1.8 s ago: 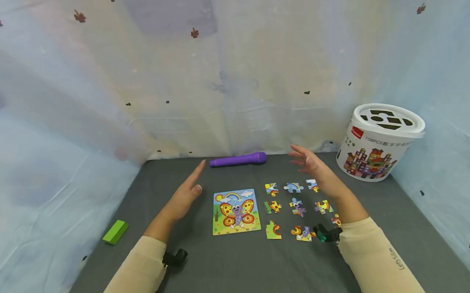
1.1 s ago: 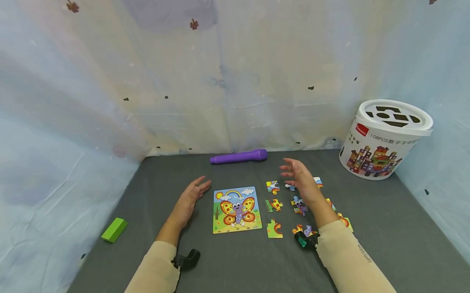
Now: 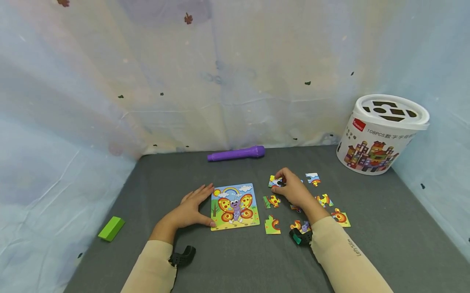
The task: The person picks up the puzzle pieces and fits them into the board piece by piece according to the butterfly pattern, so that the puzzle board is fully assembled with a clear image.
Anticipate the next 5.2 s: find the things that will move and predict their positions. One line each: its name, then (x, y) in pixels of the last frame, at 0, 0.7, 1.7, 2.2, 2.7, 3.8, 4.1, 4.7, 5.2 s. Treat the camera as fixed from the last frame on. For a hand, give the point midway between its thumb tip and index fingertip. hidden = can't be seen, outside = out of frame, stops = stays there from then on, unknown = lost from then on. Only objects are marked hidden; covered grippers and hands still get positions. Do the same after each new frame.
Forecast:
sun corner puzzle piece: (275, 181) (274, 176) (241, 184) (223, 193) stops
right hand: (271, 183) (271, 172) (239, 180) (225, 189) (220, 190) (215, 202) (213, 210) (214, 202) (219, 209)

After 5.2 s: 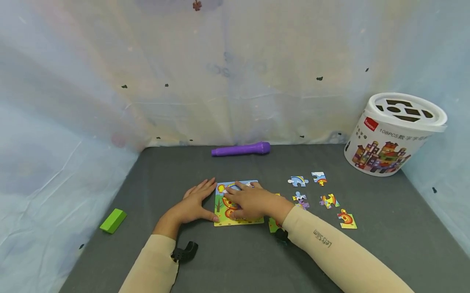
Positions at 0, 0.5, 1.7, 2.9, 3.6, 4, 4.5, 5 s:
blue rainbow puzzle piece: (298, 181) (298, 181) hidden (298, 180) (296, 179) (286, 176) (262, 186) (239, 191)
right hand: (222, 206) (217, 203) (287, 159) (301, 178) (300, 177) (288, 174) (263, 185) (240, 186)

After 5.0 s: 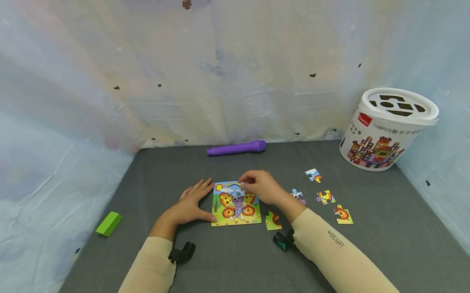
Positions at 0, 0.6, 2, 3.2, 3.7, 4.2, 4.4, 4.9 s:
right hand: (236, 186) (233, 185) (226, 200) (298, 157) (328, 148) (314, 170) (312, 174) (309, 169)

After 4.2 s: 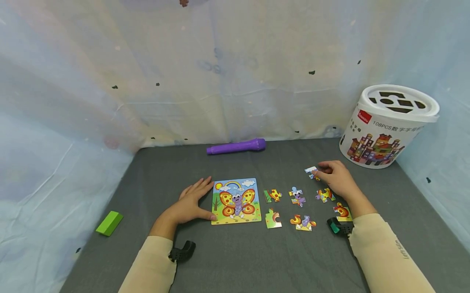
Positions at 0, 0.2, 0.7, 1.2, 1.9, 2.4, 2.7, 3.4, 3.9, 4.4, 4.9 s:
cloud corner puzzle piece: (313, 173) (312, 171) (310, 171) (296, 169) (261, 184) (250, 185) (250, 185) (247, 186) (249, 183) stops
right hand: (314, 168) (312, 172) (309, 168) (293, 164) (262, 182) (248, 181) (248, 181) (241, 193) (241, 196) (266, 169) (280, 166)

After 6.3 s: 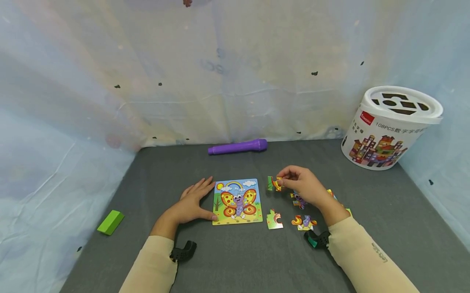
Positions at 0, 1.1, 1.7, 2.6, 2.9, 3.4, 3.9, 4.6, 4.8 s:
tree and wing puzzle piece: (275, 184) (235, 202) (224, 201) stops
right hand: (275, 180) (236, 199) (225, 197) (223, 209) (223, 216) (221, 218) (219, 216) (219, 210) (226, 204)

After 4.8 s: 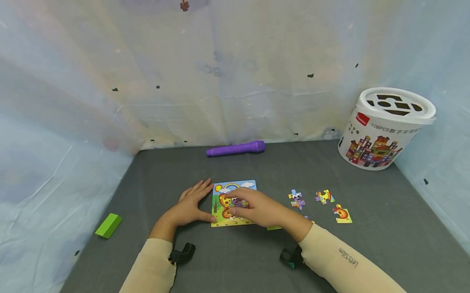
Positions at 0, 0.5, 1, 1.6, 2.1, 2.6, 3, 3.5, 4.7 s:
butterfly face puzzle piece: (297, 199) (297, 199) (297, 199) (297, 199) (296, 200) (297, 197) (295, 192) (294, 187) (263, 200)
right hand: (224, 205) (260, 185) (296, 175) (307, 174) (295, 201) (296, 199) (299, 191) (296, 183) (261, 195)

